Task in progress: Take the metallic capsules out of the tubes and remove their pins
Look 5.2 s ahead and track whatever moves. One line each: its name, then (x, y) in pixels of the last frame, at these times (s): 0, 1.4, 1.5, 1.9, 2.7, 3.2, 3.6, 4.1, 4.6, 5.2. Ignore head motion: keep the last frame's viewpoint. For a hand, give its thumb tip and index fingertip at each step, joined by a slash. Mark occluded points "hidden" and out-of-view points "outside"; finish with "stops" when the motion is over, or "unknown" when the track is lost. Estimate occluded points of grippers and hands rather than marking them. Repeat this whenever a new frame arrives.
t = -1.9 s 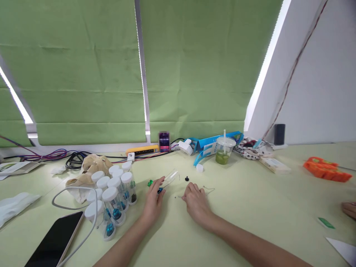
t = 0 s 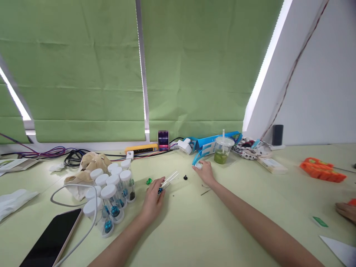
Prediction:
clear plastic tube with blue capsule: (169, 182) (169, 200) (169, 200) (168, 201) (168, 202) (175, 199) (158, 175) (138, 181) stops
white tube cap: (199, 165) (188, 190) (188, 191) (188, 194) (188, 196) (190, 191) (163, 162) (135, 168) stops
green metallic capsule: (149, 181) (149, 181) (149, 181) (149, 181) (149, 181) (149, 181) (149, 181) (149, 181) (156, 186) (166, 193)
left hand: (164, 190)/(166, 179) (174, 201)/(174, 192) (173, 202)/(174, 193) (172, 203)/(172, 194) (175, 204)/(173, 195) (174, 202)/(173, 189) (174, 208)/(182, 205) (165, 195)/(166, 184) (164, 191)/(160, 181) (164, 196)/(170, 189)
right hand: (194, 167)/(198, 163) (186, 196)/(181, 188) (185, 198)/(181, 190) (185, 201)/(180, 191) (185, 203)/(179, 193) (186, 198)/(181, 188) (160, 169)/(160, 157) (133, 181)/(135, 165) (194, 168)/(191, 168) (186, 194)/(183, 187)

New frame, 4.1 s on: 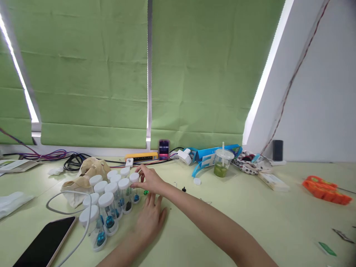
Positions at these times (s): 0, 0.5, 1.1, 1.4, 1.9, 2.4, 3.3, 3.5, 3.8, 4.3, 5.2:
green metallic capsule: (146, 192) (154, 198) (163, 205) (164, 206) (167, 210) (171, 217) (171, 221) (170, 223) (174, 225) (167, 215) (157, 199)
long thin metal pin: (211, 203) (211, 203) (202, 205) (198, 206) (196, 208) (192, 207) (190, 213) (190, 214) (189, 217) (176, 203) (159, 187)
left hand: (162, 207)/(163, 196) (161, 203)/(158, 192) (161, 209)/(167, 202) (164, 208)/(168, 205) (168, 213)/(169, 213) (173, 221)/(171, 218) (174, 226)/(171, 220) (172, 227)/(170, 221) (180, 232)/(175, 224) (180, 223)/(180, 227) (156, 193)/(156, 195)
right hand: (130, 190)/(134, 173) (192, 179)/(190, 179) (183, 208)/(180, 200) (193, 214)/(189, 205) (193, 213)/(193, 214) (184, 211)/(184, 215) (184, 211)/(183, 218) (185, 213)/(182, 219) (186, 216)/(182, 222) (188, 218)/(179, 223) (191, 204)/(183, 196)

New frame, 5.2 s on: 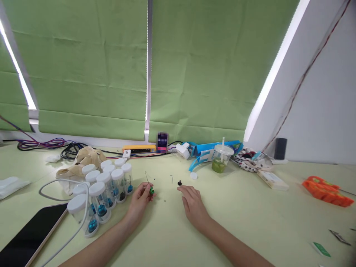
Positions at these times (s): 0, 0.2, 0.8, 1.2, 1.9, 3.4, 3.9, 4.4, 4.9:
green metallic capsule: (151, 191) (151, 191) (154, 196) (157, 199) stops
long thin metal pin: (147, 179) (146, 178) (154, 182) (158, 184) (160, 185) (161, 186) (162, 185) (161, 186) (159, 184)
small L-shaped hex key: (172, 179) (172, 179) (172, 188) (172, 196) (175, 204) hidden (168, 201) hidden hidden
left hand: (151, 185)/(151, 187) (151, 185)/(151, 187) (154, 189)/(156, 193) (157, 193)/(160, 198) (159, 193)/(160, 200) (160, 194)/(161, 200) (159, 194)/(160, 200) (160, 194)/(160, 202) (159, 192)/(159, 199)
right hand: (186, 197)/(178, 190) (179, 200)/(174, 190) (176, 197)/(168, 185) (184, 204)/(171, 194) (180, 199)/(174, 205) (175, 200)/(169, 202) (173, 201)/(165, 201) stops

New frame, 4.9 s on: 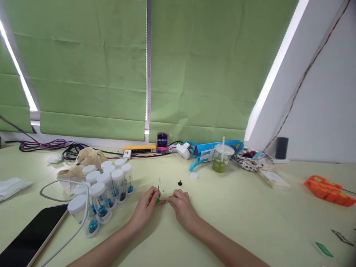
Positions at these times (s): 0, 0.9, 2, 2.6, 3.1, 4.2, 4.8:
green metallic capsule: (158, 200) (158, 199) (165, 199) (166, 200) stops
long thin metal pin: (159, 184) (158, 184) (168, 188) (168, 189) stops
left hand: (159, 192)/(160, 199) (159, 190)/(161, 197) (167, 201)/(169, 198) (166, 202)/(168, 200) (167, 204)/(166, 201) stops
right hand: (171, 200)/(163, 200) (174, 203)/(168, 205) (174, 200)/(170, 202) (174, 200)/(169, 201) (174, 200)/(171, 202) stops

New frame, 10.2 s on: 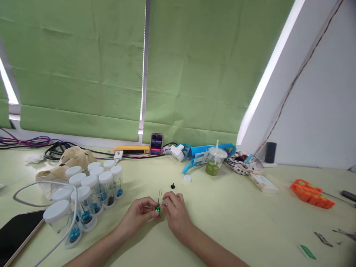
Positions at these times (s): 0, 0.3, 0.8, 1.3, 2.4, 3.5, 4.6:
left hand: (159, 214)/(158, 211) (160, 214)/(158, 211) (159, 212)/(157, 209) (159, 211)/(158, 208) (160, 212)/(158, 209) (159, 213)/(158, 209) (158, 207)/(157, 205)
right hand: (166, 204)/(163, 210) (166, 204)/(165, 210) (165, 203)/(163, 209) (167, 203)/(165, 209) (166, 202)/(165, 209) (166, 203)/(164, 210) (170, 206)/(160, 201)

